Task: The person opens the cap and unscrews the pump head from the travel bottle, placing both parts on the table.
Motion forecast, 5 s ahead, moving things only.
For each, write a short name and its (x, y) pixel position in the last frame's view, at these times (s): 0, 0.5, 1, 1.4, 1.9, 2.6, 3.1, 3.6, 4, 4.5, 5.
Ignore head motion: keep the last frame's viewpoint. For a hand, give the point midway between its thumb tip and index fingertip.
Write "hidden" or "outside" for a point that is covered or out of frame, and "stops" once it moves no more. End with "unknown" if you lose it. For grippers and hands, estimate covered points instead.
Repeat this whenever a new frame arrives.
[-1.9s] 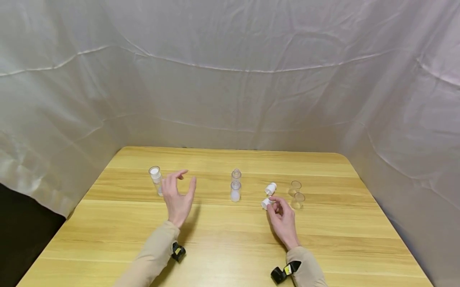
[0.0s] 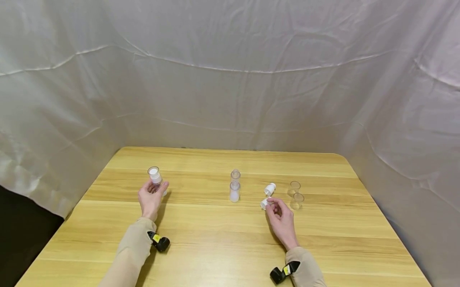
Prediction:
clear travel bottle body: (159, 187) (165, 187) (186, 193) (208, 202) (227, 213) (234, 220) stops
clear plastic cap: (154, 173) (158, 172) (180, 176) (204, 185) (224, 195) (234, 205) stops
white pump head: (155, 175) (159, 174) (181, 180) (205, 188) (225, 198) (234, 208) stops
left hand: (165, 180) (170, 180) (193, 187) (214, 197) (233, 207) (241, 217) stops
right hand: (268, 204) (268, 204) (268, 204) (268, 204) (268, 204) (268, 204) (269, 202) (263, 197) (254, 197) (237, 210) (234, 213)

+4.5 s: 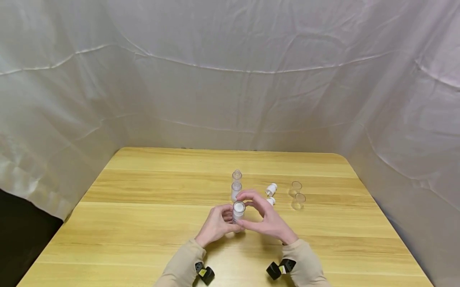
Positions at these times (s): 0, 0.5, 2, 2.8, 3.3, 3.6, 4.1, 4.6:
clear plastic cap: (239, 208) (240, 208) (240, 207) (253, 197) (268, 201) (282, 203) (297, 208) (303, 214)
right hand: (240, 211) (237, 214) (239, 212) (251, 202) (266, 204) (280, 206) (294, 211) (300, 215)

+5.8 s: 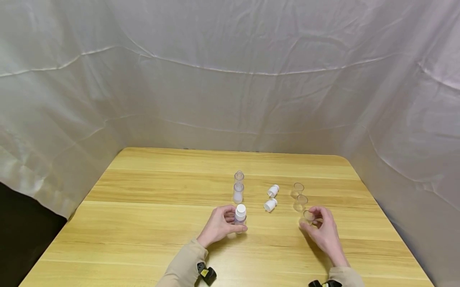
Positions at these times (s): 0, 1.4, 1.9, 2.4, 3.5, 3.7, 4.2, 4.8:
right hand: (306, 218) (267, 200) (240, 208) (238, 213) stops

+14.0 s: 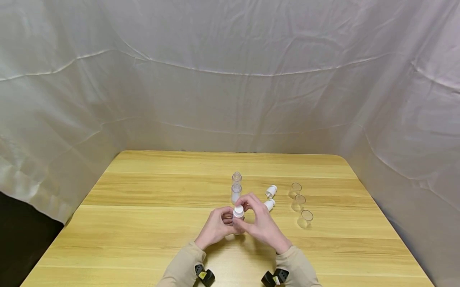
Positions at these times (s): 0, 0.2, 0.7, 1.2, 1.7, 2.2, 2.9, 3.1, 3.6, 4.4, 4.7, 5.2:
white pump head: (238, 212) (238, 212) (238, 212) (238, 212) (238, 212) (238, 211) (244, 207) (249, 204) (261, 207) (271, 217) stops
right hand: (236, 214) (236, 214) (236, 214) (237, 214) (237, 214) (237, 213) (245, 205) (251, 204) (262, 206) (271, 215) stops

